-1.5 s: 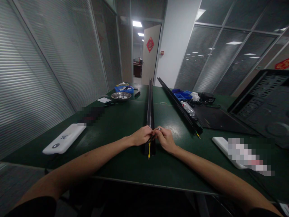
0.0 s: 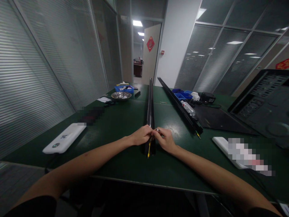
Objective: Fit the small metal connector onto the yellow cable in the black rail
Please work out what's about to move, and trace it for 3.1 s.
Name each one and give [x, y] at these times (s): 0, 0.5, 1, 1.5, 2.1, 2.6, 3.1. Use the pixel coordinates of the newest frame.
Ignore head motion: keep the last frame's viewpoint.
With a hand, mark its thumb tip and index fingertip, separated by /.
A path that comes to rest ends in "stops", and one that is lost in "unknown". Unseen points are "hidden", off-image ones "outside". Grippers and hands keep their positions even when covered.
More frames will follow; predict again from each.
left hand: [151, 134]/[152, 139] [151, 139]/[153, 139] [154, 140]/[151, 139] stops

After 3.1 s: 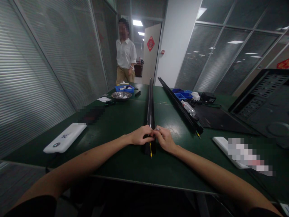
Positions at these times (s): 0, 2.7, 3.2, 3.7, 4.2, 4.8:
left hand: [154, 140]/[151, 140] [141, 128]/[143, 130] [150, 137]/[151, 137] stops

